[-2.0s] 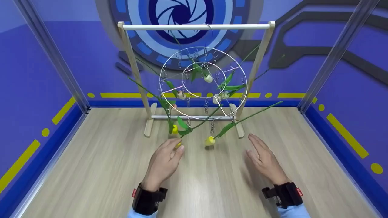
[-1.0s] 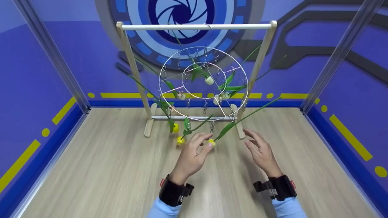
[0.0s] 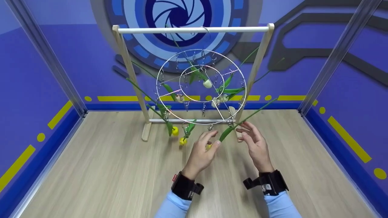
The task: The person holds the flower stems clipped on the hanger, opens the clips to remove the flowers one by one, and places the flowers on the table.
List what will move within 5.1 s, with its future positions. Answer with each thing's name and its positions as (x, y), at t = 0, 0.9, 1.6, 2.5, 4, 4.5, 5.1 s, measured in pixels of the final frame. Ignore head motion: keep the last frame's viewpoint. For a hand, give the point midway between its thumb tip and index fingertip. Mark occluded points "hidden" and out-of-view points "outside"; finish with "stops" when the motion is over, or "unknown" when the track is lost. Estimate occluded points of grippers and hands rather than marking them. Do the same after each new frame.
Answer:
pale yellow tulip: (234, 127) (239, 134) (240, 133) (236, 136) (233, 138) stops
left hand: (221, 137) (226, 134) (230, 131) (230, 133) (226, 134) stops
right hand: (245, 128) (246, 131) (243, 131) (236, 135) (232, 141) stops

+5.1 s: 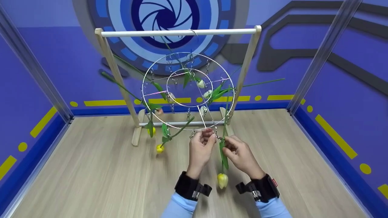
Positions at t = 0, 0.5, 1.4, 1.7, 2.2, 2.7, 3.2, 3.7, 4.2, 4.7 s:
right hand: (223, 145) (225, 144) (224, 149) (224, 150) (225, 149) (226, 150) (227, 150) (228, 150) (228, 150) (231, 149)

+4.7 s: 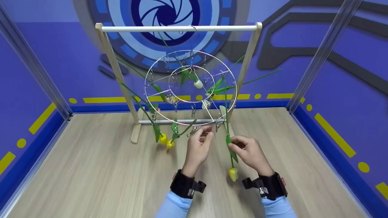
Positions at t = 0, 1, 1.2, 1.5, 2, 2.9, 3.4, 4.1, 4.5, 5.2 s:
pale yellow tulip: (228, 137) (243, 139) (249, 140) (254, 142) (256, 145) (257, 149) (258, 153) (260, 157) (259, 158) (257, 160)
left hand: (215, 132) (206, 146) (205, 147) (205, 148) (206, 149) (208, 154) stops
right hand: (230, 146) (244, 144) (248, 145) (251, 147) (253, 150) (255, 152) (255, 157) (258, 161) stops

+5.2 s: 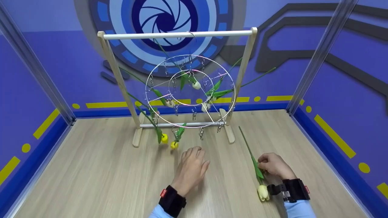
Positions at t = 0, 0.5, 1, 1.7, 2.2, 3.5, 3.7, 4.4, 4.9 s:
deep yellow tulip: (179, 134) (179, 134) (179, 134) (179, 134) (179, 134) (191, 144) (193, 144) (198, 144) (199, 143)
left hand: (209, 158) (207, 156) (201, 153) (182, 154) (176, 142) (193, 145) (194, 145) (195, 143) (193, 137)
right hand: (260, 165) (260, 163) (252, 156) (239, 153) (222, 152) (202, 151) (201, 152) (203, 154) (203, 153)

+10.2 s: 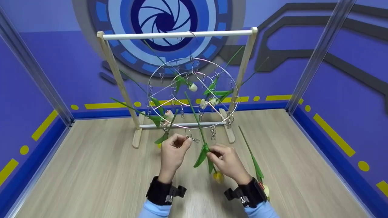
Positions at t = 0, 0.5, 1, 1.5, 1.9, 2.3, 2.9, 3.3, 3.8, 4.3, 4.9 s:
deep yellow tulip: (206, 146) (205, 146) (205, 146) (205, 146) (205, 146) (206, 146) (210, 145) (216, 143) (224, 139) (229, 136) (240, 136)
left hand: (192, 142) (192, 141) (192, 139) (193, 139) (195, 141) (198, 145) (201, 147) stops
right hand: (209, 155) (208, 155) (208, 155) (208, 155) (209, 155) (210, 154) (213, 152) (218, 149) (226, 146) (230, 145) (240, 145)

